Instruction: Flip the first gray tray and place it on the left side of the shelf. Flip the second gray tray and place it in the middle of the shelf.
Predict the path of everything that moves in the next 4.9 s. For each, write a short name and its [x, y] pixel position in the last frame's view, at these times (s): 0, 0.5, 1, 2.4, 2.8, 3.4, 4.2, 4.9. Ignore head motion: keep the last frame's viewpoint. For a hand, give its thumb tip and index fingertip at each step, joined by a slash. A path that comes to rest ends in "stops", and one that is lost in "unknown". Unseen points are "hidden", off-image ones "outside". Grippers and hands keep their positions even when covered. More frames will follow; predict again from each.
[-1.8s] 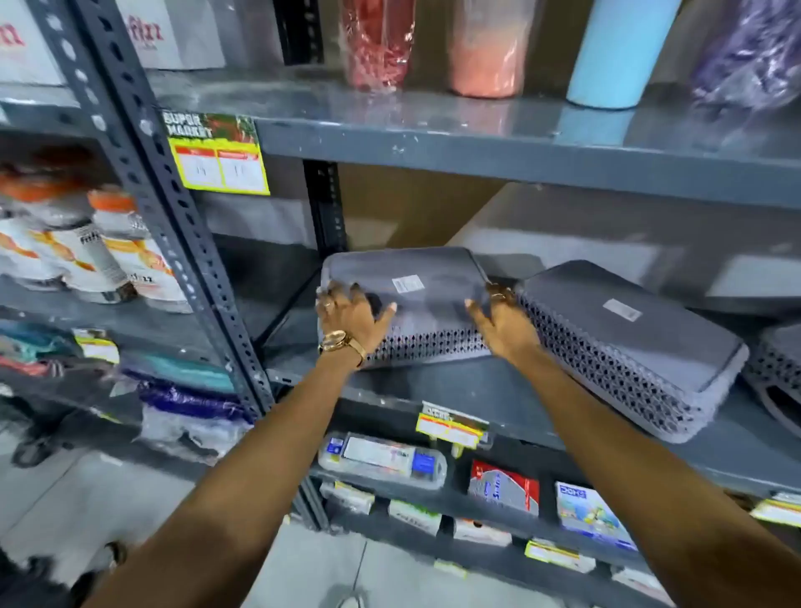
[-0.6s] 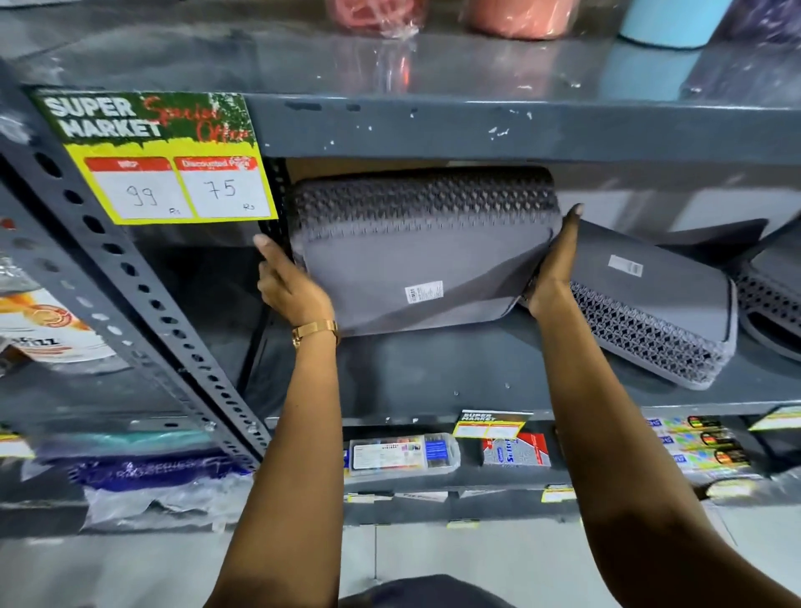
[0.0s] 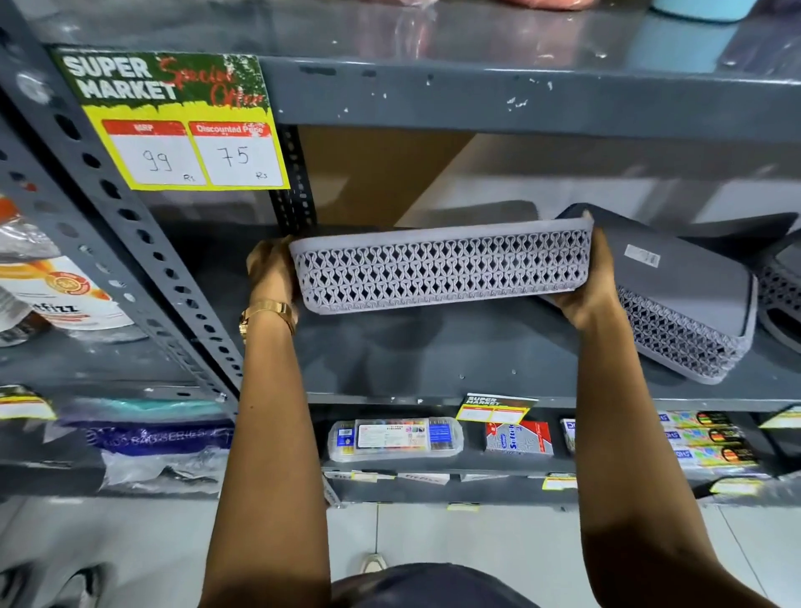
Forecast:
gray perforated plastic tray: [441, 265] [425, 300] [418, 300] [364, 298] stops
gray perforated plastic tray: [666, 288] [666, 288] [666, 288] [647, 286] [686, 247] [689, 290] [645, 303] [633, 301]
gray perforated plastic tray: [783, 291] [783, 291] [783, 291] [783, 291] [783, 291] [783, 291] [783, 291] outside
left hand: [290, 247]/[289, 248] [319, 278]/[316, 258] [319, 287]/[301, 248] [607, 227]/[568, 227] [606, 161]/[559, 206] [597, 256]/[578, 268] [549, 304]/[542, 293] outside
right hand: [586, 218]/[543, 231] [521, 286]/[531, 276] [529, 298]/[530, 279] [703, 269]/[764, 284] outside/[796, 210] outside [770, 306]/[753, 302] outside

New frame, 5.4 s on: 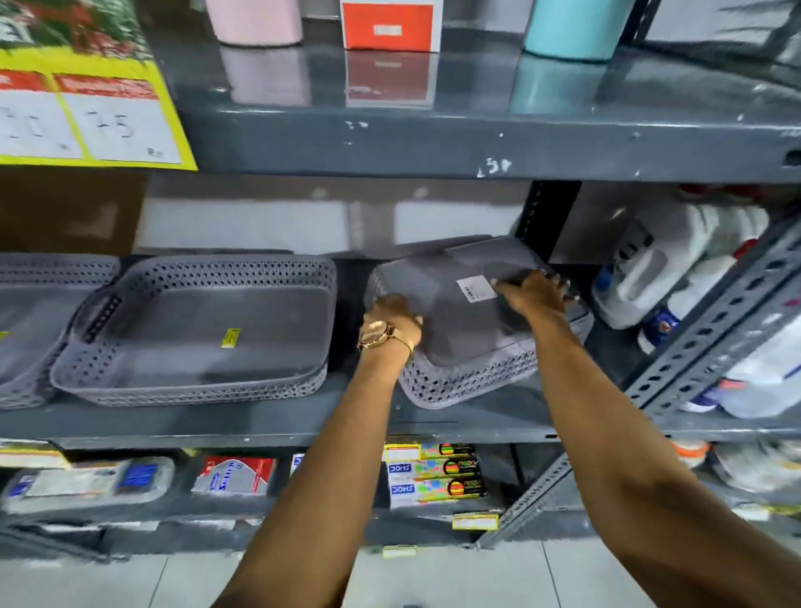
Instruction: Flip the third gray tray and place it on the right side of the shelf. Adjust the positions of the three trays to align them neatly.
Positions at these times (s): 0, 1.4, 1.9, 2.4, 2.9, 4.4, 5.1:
gray perforated plastic tray: [213, 330] [213, 330] [213, 330] [213, 330] [223, 328] [233, 328] [235, 310]
gray perforated plastic tray: [476, 318] [470, 298] [450, 320] [446, 320] [451, 321] [451, 321] [437, 303]
left hand: [417, 317]/[399, 314] [338, 266]/[340, 267] [339, 311]/[341, 307] [345, 306]/[334, 304] [119, 315]/[109, 281] [105, 322]/[109, 276] [118, 282]/[127, 268]
right hand: [489, 284]/[529, 277] [594, 243]/[573, 264] [560, 316]/[562, 308] [522, 297]/[551, 282] [302, 310]/[329, 271] [338, 311]/[344, 300] [330, 289]/[336, 292]

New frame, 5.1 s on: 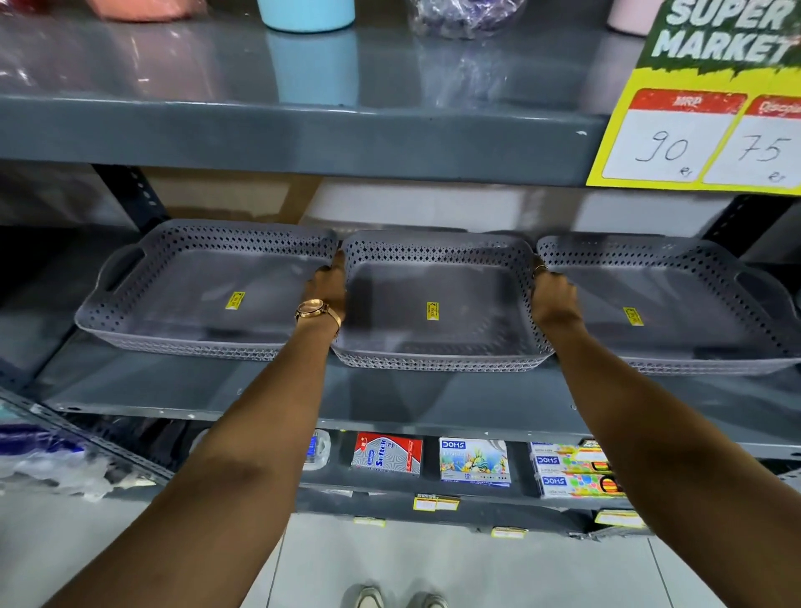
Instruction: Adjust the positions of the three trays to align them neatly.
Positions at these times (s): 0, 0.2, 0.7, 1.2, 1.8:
gray perforated plastic tray: [218, 291] [218, 289] [210, 312] [206, 321] [204, 321]
gray perforated plastic tray: [437, 301] [437, 300] [440, 334] [439, 348] [439, 343]
gray perforated plastic tray: [661, 305] [658, 303] [674, 337] [686, 358] [687, 354]
left hand: [340, 270]/[338, 256] [341, 274]/[340, 238] [339, 290]/[332, 267] [328, 320]/[332, 275] [329, 314]/[330, 269]
right hand: [549, 286]/[545, 288] [550, 286]/[545, 283] [560, 325]/[556, 313] [563, 337]/[556, 319] [560, 330]/[558, 314]

